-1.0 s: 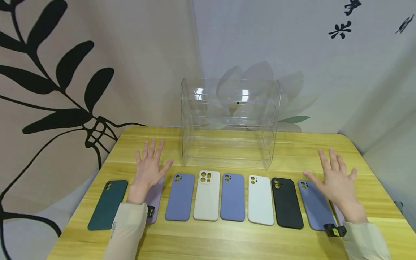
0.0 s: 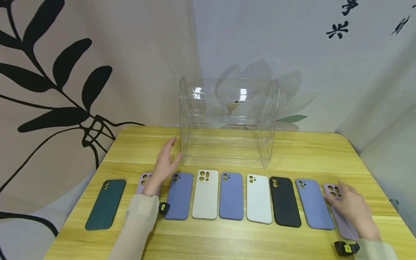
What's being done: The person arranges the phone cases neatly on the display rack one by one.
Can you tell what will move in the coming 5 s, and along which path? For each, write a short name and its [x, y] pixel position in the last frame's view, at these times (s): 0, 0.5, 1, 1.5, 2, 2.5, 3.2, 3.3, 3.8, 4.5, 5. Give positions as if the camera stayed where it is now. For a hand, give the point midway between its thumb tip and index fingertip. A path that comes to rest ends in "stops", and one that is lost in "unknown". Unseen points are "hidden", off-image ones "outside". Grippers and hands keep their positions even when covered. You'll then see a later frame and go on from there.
lilac phone case: [342, 211] [342, 211] [341, 211] [341, 207] [339, 198] [331, 187] [311, 167] [307, 165] [289, 154] [252, 129] [226, 107]
right hand: [328, 188] [330, 190] [330, 191] [331, 187] [329, 178] [323, 167] [304, 150] [300, 148] [282, 137] [245, 114] [220, 90]

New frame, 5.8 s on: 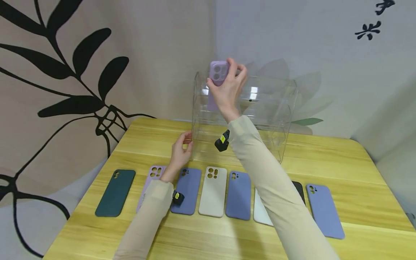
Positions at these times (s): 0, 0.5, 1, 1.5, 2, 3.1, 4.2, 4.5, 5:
lilac phone case: [218, 87] [214, 90] [213, 93] stops
right hand: [214, 69] [210, 73] [208, 76] [207, 76] [213, 74] [243, 104] [294, 146] [306, 155] [317, 170]

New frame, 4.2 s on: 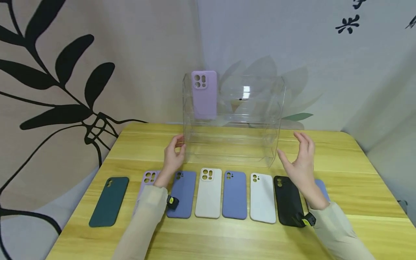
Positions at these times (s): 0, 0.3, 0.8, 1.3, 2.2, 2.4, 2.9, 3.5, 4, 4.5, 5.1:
periwinkle blue phone case: [317, 204] [317, 204] [317, 204] [317, 204] [317, 204] [319, 204] [318, 203] [318, 189] [310, 173] [299, 157] [279, 137]
right hand: [283, 142] [296, 150] [308, 164] [308, 174] [305, 180] [304, 180] [305, 181] [305, 167] [299, 152] [289, 136] [270, 117]

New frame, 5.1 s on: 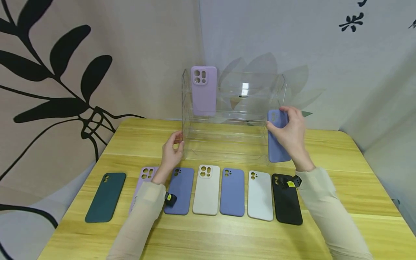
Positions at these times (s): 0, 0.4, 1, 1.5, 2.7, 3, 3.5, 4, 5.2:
periwinkle blue phone case: [279, 136] [262, 125] [245, 106] [238, 87] [233, 94] stops
right hand: [270, 115] [253, 105] [238, 85] [233, 67] [226, 77] [225, 77] [226, 77] [230, 79] [250, 114]

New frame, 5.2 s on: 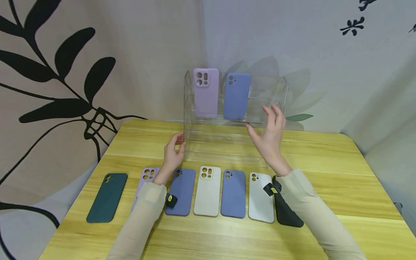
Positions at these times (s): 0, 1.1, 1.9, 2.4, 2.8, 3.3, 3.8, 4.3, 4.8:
black phone case: [288, 201] [288, 201] [288, 201] [288, 201] [290, 201] [293, 199] [295, 188] [295, 173] [291, 158]
right hand: [251, 116] [275, 161] [279, 178] [277, 180] [276, 181] [280, 178] [282, 168] [283, 154] [282, 140]

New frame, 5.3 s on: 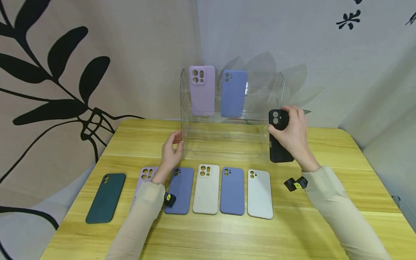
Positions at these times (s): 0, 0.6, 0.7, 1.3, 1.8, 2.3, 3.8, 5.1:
black phone case: [281, 136] [269, 106] [268, 100] [264, 77] [264, 83] [263, 87] [264, 95] [265, 95]
right hand: [273, 116] [264, 86] [263, 79] [261, 57] [259, 64] [256, 69] [255, 78] [257, 105]

